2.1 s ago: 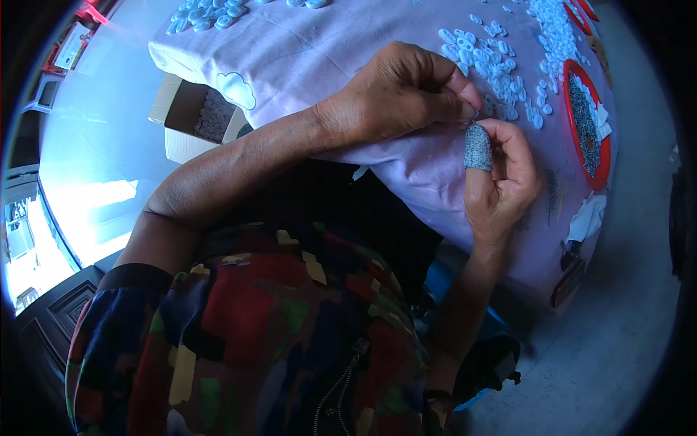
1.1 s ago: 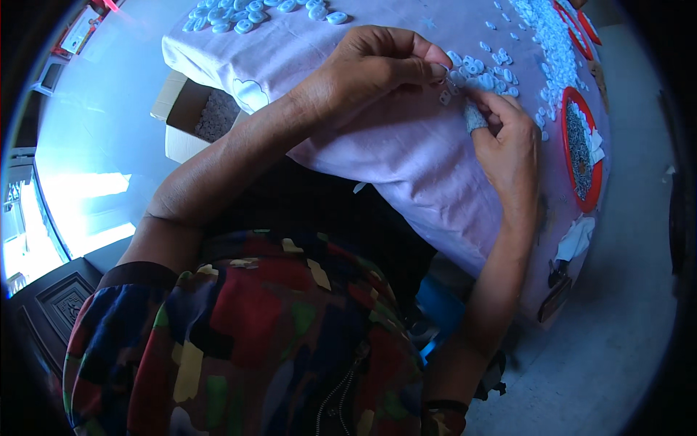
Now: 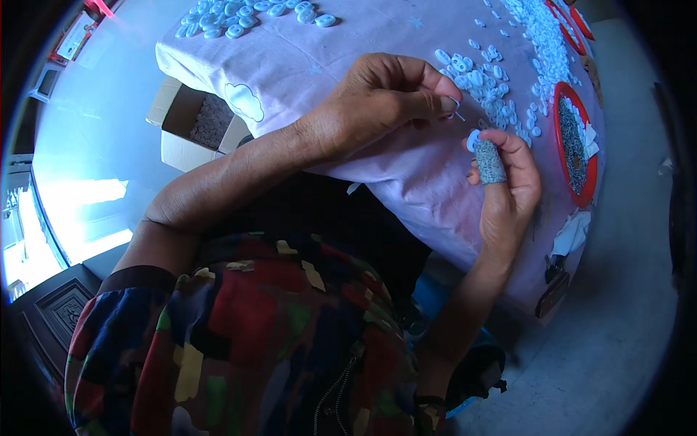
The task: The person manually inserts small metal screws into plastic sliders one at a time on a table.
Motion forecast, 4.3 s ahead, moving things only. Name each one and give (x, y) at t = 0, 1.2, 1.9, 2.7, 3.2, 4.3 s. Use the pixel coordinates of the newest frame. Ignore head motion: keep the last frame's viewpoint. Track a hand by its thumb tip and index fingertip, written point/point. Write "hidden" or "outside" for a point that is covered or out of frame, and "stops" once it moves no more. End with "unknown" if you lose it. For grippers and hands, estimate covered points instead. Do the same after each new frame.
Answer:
small white plastic slider insert: (456, 107) (460, 126) (460, 128) (459, 139) (457, 141) (466, 134)
left hand: (444, 103)/(455, 102) (452, 126)/(460, 125) (451, 128)/(459, 127) (454, 133)/(461, 130) (454, 133)/(460, 132) (462, 131)/(467, 130)
right hand: (484, 153)/(485, 132) (476, 162)/(482, 131) (477, 163)/(481, 131) (474, 164)/(479, 129) (470, 158)/(478, 128) (454, 152)/(478, 120)

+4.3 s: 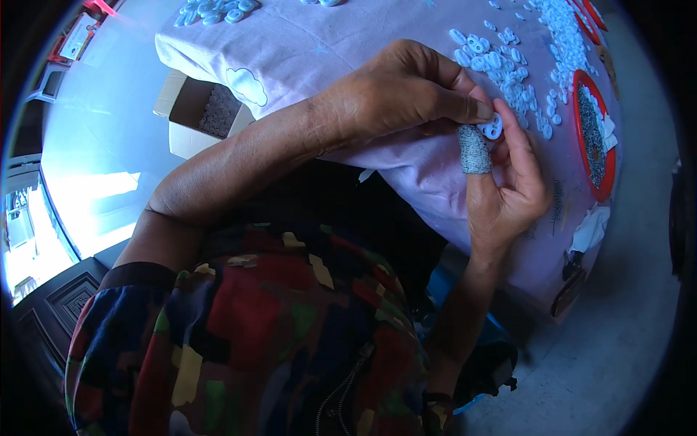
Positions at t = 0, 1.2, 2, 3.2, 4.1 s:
small white plastic slider insert: (487, 118) (486, 112) (483, 108) hidden (477, 98)
white oval plastic slider shell: (491, 126) (490, 123) (486, 118) (507, 138) (507, 138)
left hand: (483, 114)/(487, 113) (482, 109)/(486, 116) (476, 102)/(480, 109) (467, 100)/(476, 92) (468, 100)/(479, 97)
right hand: (474, 137)/(499, 103) (485, 132)/(491, 95) (485, 125)/(485, 95) (530, 159)/(526, 133) (534, 236)/(542, 219)

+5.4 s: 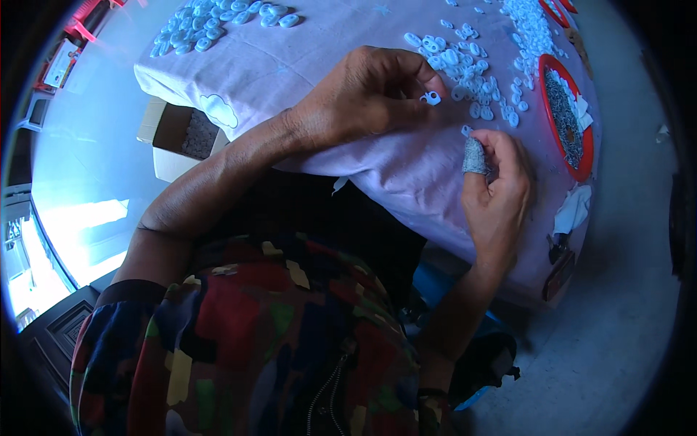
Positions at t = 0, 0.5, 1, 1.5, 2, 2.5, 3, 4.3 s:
small white plastic slider insert: (431, 98) (439, 88) (441, 108) (450, 133) (447, 129) (446, 130) (442, 134) (441, 134)
small metal screw: hidden hidden (494, 160) (462, 131) (459, 130) (457, 130) (451, 133) hidden
left hand: (427, 106)/(444, 100) (429, 94)/(441, 94) (431, 107)/(442, 108) (445, 120)/(456, 124) (442, 121)/(452, 124) (442, 124)/(453, 123) (444, 125)/(452, 125) (441, 127)/(449, 128)
right hand: (476, 154)/(480, 133) (491, 160)/(491, 140) (501, 174)/(502, 150) (469, 149)/(474, 118) (466, 149)/(469, 125) (462, 149)/(467, 130) (456, 148)/(460, 134) (453, 147)/(455, 136)

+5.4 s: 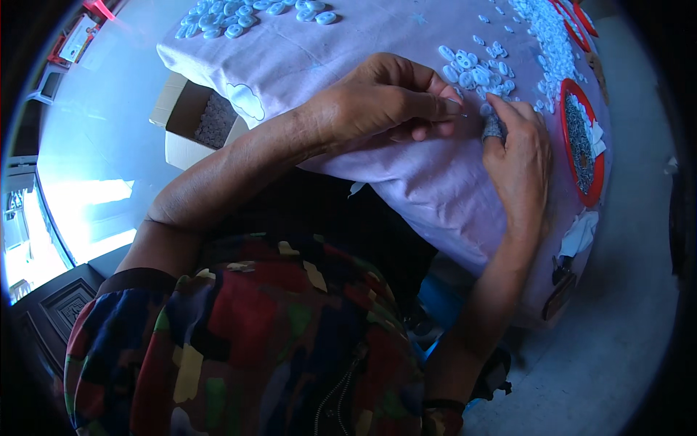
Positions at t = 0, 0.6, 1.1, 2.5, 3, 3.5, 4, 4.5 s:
small white plastic slider insert: (460, 108) (461, 107) (462, 111) (464, 127) (464, 126) (467, 120) (467, 116) (472, 117)
left hand: (453, 110)/(461, 112) (457, 106)/(464, 111) (457, 111)/(464, 116) (458, 127)/(461, 126) (456, 121)/(460, 125) (459, 122)/(462, 124) (457, 119)/(461, 121) (462, 110)/(469, 114)
right hand: (500, 124)/(495, 97) (482, 129)/(480, 111) (487, 134)/(484, 106) (481, 151)/(480, 121) (481, 148)/(481, 118) (484, 147)/(483, 119) (484, 146)/(483, 113) (489, 143)/(490, 112)

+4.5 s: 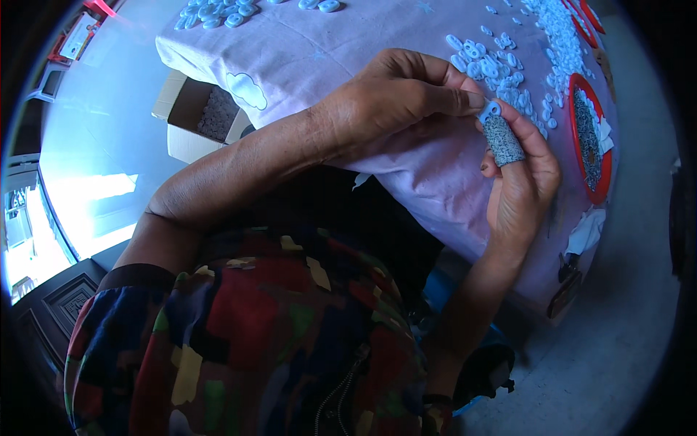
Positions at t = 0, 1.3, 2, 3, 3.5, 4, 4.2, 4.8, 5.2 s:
small white plastic slider insert: (482, 108) (480, 116) (477, 123) hidden hidden hidden hidden hidden hidden
white oval plastic slider shell: (490, 111) (482, 125) (480, 130) hidden hidden hidden hidden hidden hidden
left hand: (472, 100)/(478, 104) (476, 110)/(477, 122) (472, 115)/(475, 125) (376, 6)/(377, 5) (384, 14)/(395, 2) (486, 125)/(493, 113) (489, 115)/(494, 104) (485, 130)/(501, 127) (487, 141)/(505, 140)
right hand: (499, 135)/(500, 103) (469, 133)/(485, 97) (481, 136)/(483, 104) (527, 192)/(525, 170) (522, 177)/(518, 159) (517, 173)/(517, 155) (530, 164)/(528, 148) (523, 178)/(528, 158) (523, 163)/(521, 146)

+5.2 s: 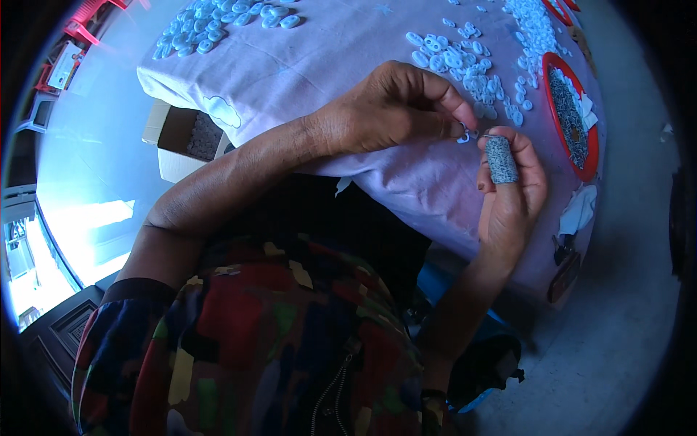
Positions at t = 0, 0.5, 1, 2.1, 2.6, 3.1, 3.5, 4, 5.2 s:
small white plastic slider insert: (464, 135) (462, 136) (458, 137) (459, 133) (455, 138) (451, 133) (449, 129) (446, 133) (444, 139)
small metal screw: (482, 135) (469, 132) hidden (467, 135) (464, 133) (461, 132) (459, 130) hidden hidden
left hand: (454, 131)/(473, 128) (457, 129)/(473, 126) (455, 127)/(466, 124) (455, 130)/(467, 125) (451, 129)/(465, 127) (448, 124)/(460, 120) (446, 124)/(458, 119) (445, 126)/(459, 121) (444, 130)/(456, 126)
right hand: (496, 148)/(492, 131) (478, 145)/(472, 132) (472, 150)/(470, 135) (469, 152)/(473, 136) (465, 149)/(469, 139) (462, 146)/(467, 130) (465, 147)/(468, 131) (457, 146)/(462, 135) (454, 150)/(458, 136)

